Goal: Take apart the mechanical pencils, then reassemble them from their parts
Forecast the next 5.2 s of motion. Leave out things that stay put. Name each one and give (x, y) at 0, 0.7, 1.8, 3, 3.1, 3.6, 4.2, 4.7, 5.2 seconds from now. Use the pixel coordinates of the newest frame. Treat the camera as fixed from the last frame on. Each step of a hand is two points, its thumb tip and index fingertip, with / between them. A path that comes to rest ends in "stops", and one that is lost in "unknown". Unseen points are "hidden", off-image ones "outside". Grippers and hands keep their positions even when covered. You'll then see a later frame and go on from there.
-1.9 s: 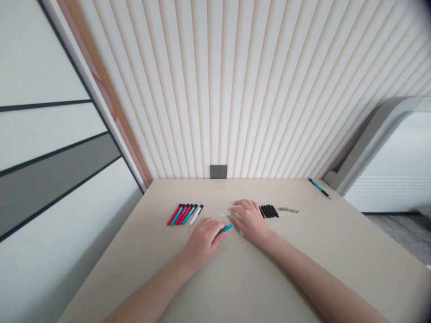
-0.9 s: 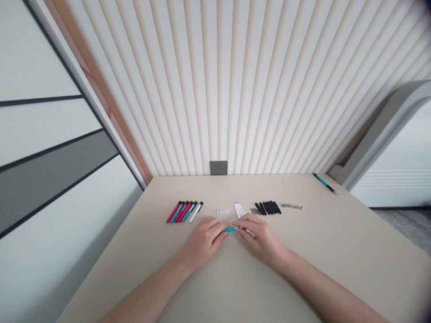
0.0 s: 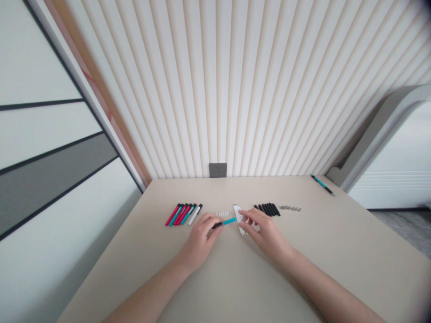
teal mechanical pencil barrel: (225, 223) (226, 227) (226, 227) (224, 224) (224, 225) (222, 222) (221, 222) (219, 218) (218, 216)
thin white inner tube: hidden (244, 215) (244, 203) (239, 225) (239, 226) (241, 220) (240, 219) (238, 214) (237, 213)
left hand: (222, 227)/(226, 226) (222, 230)/(224, 228) (223, 230)/(224, 229) (219, 227)/(222, 226) (220, 228)/(221, 227) (218, 225)/(220, 225) (219, 225)/(220, 224) (217, 221)/(218, 221) (216, 220)/(217, 220)
right hand: (242, 224)/(238, 216) (254, 222)/(253, 228) (250, 211)/(245, 208) (240, 224)/(239, 228) (240, 226)/(238, 229) (259, 210)/(255, 209) (255, 214)/(251, 215) (251, 211)/(245, 209) (249, 213)/(242, 213)

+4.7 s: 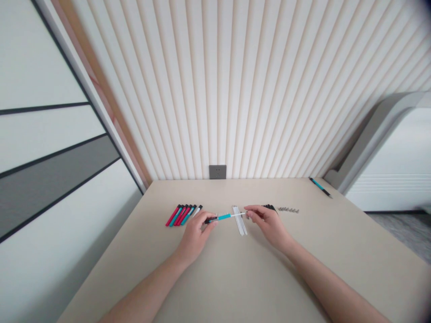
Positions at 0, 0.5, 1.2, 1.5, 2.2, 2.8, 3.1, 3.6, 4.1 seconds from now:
small metal spring: (245, 213) (244, 212) (245, 215) (244, 213) (245, 210) (245, 210) (243, 212) (244, 211) (239, 221)
right hand: (249, 212)/(244, 210) (248, 214)/(241, 213) (246, 216)/(244, 219) (245, 217)/(241, 214) (253, 206)/(249, 207) (253, 207)/(249, 208) (251, 210)/(247, 209) (251, 209)/(247, 208) (242, 220)/(242, 223)

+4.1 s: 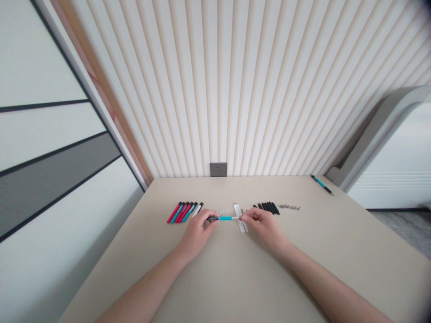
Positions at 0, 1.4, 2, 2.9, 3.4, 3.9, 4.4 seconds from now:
teal mechanical pencil barrel: (220, 219) (219, 217) (219, 217) (218, 214) (219, 216) (223, 223) (229, 219)
black pencil grip: (256, 207) (257, 209) (255, 209) (249, 209) (241, 213) (243, 223) (248, 220)
right hand: (242, 217)/(242, 221) (256, 211)/(255, 210) (256, 210)/(251, 206) (253, 206)/(254, 207) (247, 214)/(247, 213) (242, 228)/(235, 221) (243, 223)/(238, 221)

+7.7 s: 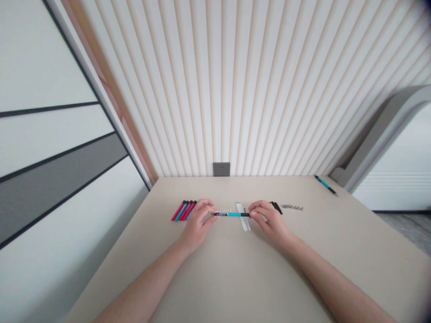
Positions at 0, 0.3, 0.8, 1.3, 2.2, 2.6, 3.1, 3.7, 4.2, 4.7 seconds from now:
black pencil grip: (246, 214) (246, 214) (244, 211) (245, 211) (244, 209) (244, 211) (244, 213) (245, 212) (243, 220) (233, 228)
silver cone pencil tip: (284, 206) (284, 206) (284, 206) (284, 205) (253, 209) (251, 211) (251, 213) (252, 212) hidden hidden
left hand: (216, 215)/(218, 215) (216, 215)/(217, 214) (213, 214)/(216, 213) (213, 213)/(216, 213) (213, 213)/(215, 212) (213, 213)/(216, 212) (213, 214)/(216, 213) (214, 214)/(217, 214) (214, 213)/(215, 210) (219, 214)/(214, 197)
right hand: (252, 213)/(249, 218) (250, 217)/(247, 215) (268, 201)/(266, 199) (285, 203)/(284, 206) (255, 210)/(252, 209) (251, 212)/(249, 216) (252, 212)/(250, 216) (252, 213)/(250, 216) (251, 223)/(250, 233) (238, 237)/(241, 245)

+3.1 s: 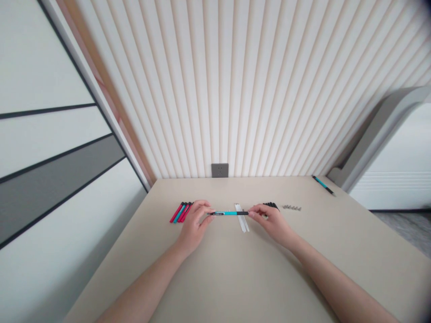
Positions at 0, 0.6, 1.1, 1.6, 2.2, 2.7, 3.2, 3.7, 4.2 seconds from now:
teal mechanical pencil barrel: (228, 214) (229, 214) (227, 216) (222, 217) (224, 234) (226, 235) (230, 237) stops
black pencil grip: (242, 214) (244, 213) (241, 221) (231, 229) (225, 247) (226, 250) (229, 253) stops
silver cone pencil tip: (249, 214) (250, 213) hidden hidden (225, 257) (225, 262) (228, 263) (227, 262) (228, 260)
left hand: (212, 215)/(214, 214) (213, 216)/(215, 216) (213, 215)/(213, 212) (218, 215)/(212, 198) (225, 225)/(223, 205) (227, 227)/(226, 205) (232, 231)/(235, 217) (233, 229)/(239, 225) (232, 228)/(238, 223)
right hand: (250, 213)/(249, 217) (251, 214)/(249, 217) (249, 224)/(249, 234) (237, 238)/(239, 246) (239, 233)/(233, 218) (239, 233)/(235, 214) (233, 245)/(233, 211) stops

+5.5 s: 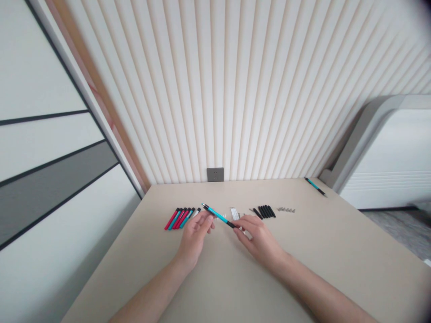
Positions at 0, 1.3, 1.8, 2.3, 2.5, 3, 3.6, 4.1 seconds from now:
teal mechanical pencil barrel: (220, 216) (314, 183) (316, 185) (316, 184) (317, 185) (317, 186) (313, 186) (313, 186)
black pencil grip: (232, 225) hidden (321, 191) (320, 189) (321, 189) (322, 191) (318, 192) (318, 191)
left hand: (213, 218)/(216, 213) (225, 240)/(231, 240) stops
right hand: (238, 229)/(231, 226) (317, 190)/(317, 193) (316, 192)/(320, 189) (317, 193)/(318, 194) (320, 193)/(319, 194) (325, 194)/(323, 192) (323, 194)/(322, 192) (323, 193)/(318, 188)

